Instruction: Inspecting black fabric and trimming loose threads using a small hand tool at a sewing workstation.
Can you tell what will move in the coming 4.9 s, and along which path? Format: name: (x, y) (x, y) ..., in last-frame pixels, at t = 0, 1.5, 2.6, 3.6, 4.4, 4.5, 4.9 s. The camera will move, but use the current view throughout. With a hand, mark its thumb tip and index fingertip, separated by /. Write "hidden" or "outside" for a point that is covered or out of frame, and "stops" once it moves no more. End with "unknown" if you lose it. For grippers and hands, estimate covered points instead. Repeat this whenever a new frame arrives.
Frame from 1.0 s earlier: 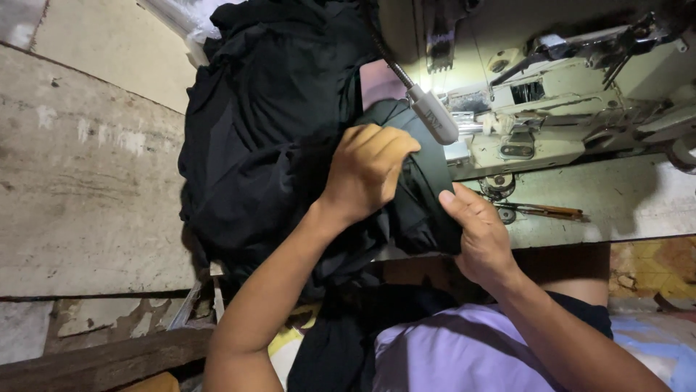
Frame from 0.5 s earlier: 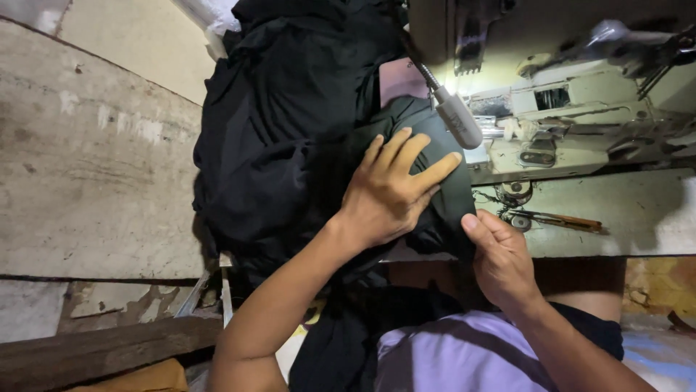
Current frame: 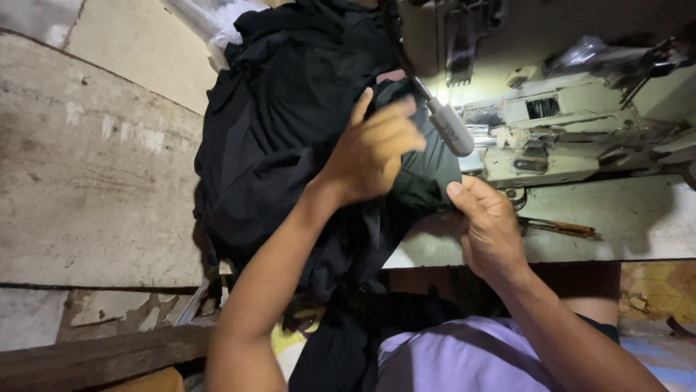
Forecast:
black fabric garment: (415, 180) (405, 184) (408, 163) (404, 184) (412, 148) (411, 161) (403, 165)
left hand: (398, 150)/(419, 149) (429, 278)/(425, 272) (400, 222)/(401, 223) (363, 172)/(376, 148) (426, 213)/(443, 190) (412, 213)/(411, 203) (409, 224)/(405, 219)
right hand: (451, 188)/(438, 185) (462, 203)/(451, 198) (451, 188)/(448, 180) (452, 195)/(441, 179) (453, 201)/(446, 198) (453, 200)/(446, 195) (449, 206)/(440, 197)

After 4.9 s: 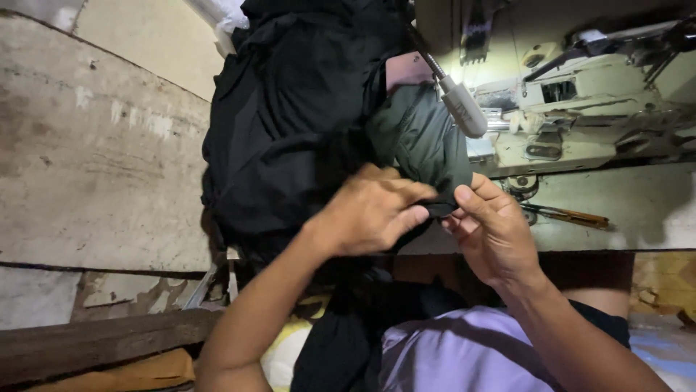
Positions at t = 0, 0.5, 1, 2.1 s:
black fabric garment: (415, 150) (395, 143) (416, 187) (440, 195)
left hand: (420, 209)/(417, 204) (388, 194)/(383, 200) (435, 278)/(446, 277) (418, 172)/(441, 162)
right hand: (460, 193)/(452, 184) (368, 229)/(365, 220) (466, 194)/(454, 205) (487, 195)/(475, 195)

